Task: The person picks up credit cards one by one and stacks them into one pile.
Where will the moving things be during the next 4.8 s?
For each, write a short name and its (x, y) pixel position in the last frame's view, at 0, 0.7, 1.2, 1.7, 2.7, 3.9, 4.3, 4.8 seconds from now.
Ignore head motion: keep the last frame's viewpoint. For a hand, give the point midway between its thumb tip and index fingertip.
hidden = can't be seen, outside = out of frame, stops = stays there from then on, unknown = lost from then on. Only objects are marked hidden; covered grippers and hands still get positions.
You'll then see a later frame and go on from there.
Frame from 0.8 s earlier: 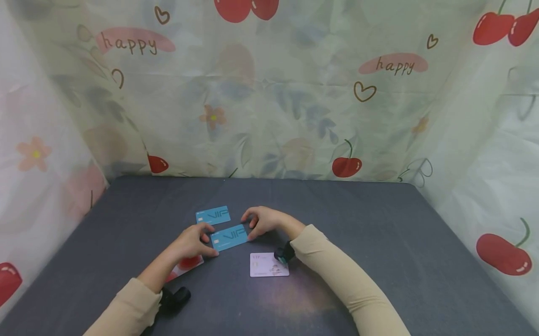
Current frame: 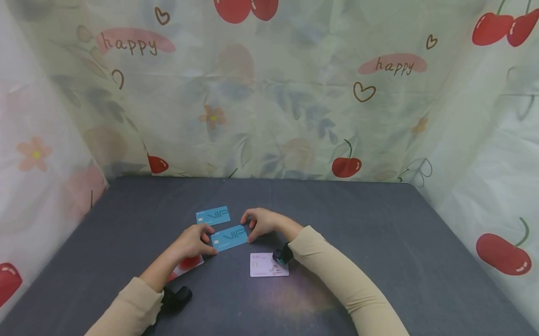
blue VIP credit card: (229, 238) (229, 238) (231, 233) (235, 229) (244, 225) (256, 234) (260, 237) (262, 241)
left hand: (218, 240) (219, 239) (221, 234) (224, 228) (231, 224) (241, 232) (244, 235) (246, 238)
right hand: (247, 231) (247, 230) (248, 226) (253, 223) (261, 220) (273, 230) (276, 232) (278, 236)

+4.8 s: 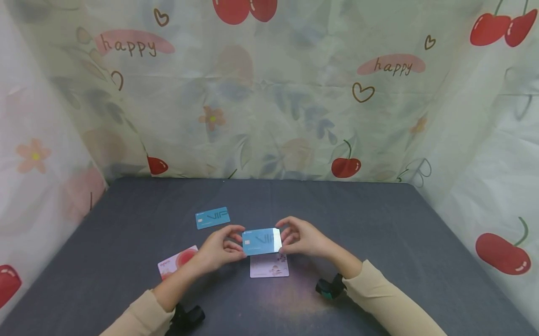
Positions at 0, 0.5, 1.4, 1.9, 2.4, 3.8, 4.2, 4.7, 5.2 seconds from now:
blue VIP credit card: (262, 242) (264, 244) (266, 250) (267, 253) (268, 257) (269, 264) stops
left hand: (246, 239) (248, 243) (251, 248) (252, 250) (253, 254) (255, 260) stops
right hand: (278, 237) (279, 240) (282, 246) (283, 249) (283, 252) (285, 259) stops

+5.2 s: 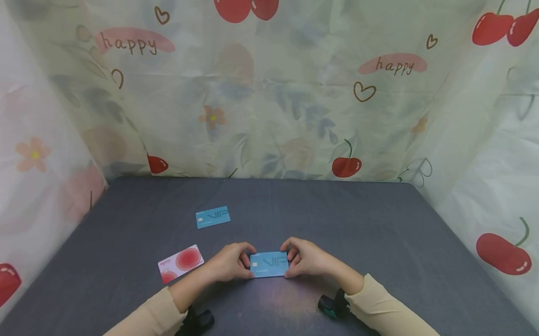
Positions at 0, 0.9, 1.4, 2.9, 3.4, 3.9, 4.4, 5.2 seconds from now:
left hand: (257, 261) (256, 260) (256, 260) (248, 255) (235, 241) (218, 229) (205, 222) (201, 219)

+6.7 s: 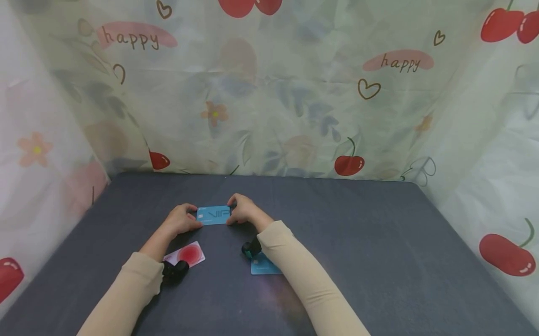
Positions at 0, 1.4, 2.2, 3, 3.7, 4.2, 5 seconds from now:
blue VIP credit card: (214, 216) (225, 211) (235, 214) (245, 218) (250, 222) (254, 226) (261, 234)
left hand: (202, 216) (213, 211) (223, 213) (230, 217) (235, 221) (239, 225) (245, 232)
right hand: (229, 213) (240, 208) (251, 210) (260, 214) (266, 218) (270, 223) (276, 230)

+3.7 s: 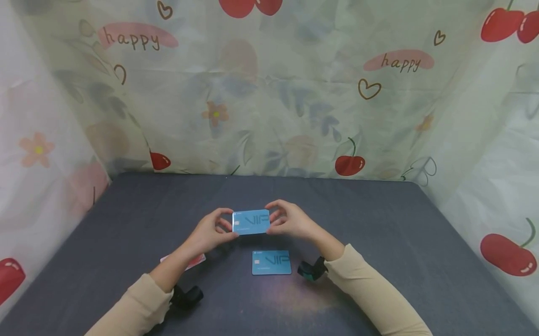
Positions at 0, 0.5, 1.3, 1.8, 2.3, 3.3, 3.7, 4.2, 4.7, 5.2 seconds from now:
blue VIP credit card: (251, 222) (255, 226) (262, 234) (266, 237) (268, 241) (270, 249) (270, 253) (271, 257) stops
left hand: (236, 221) (240, 225) (246, 232) (250, 235) (252, 238) (255, 246) (256, 249) (256, 253) stops
right hand: (267, 218) (271, 223) (277, 230) (280, 234) (283, 237) (285, 245) (285, 248) (285, 252) stops

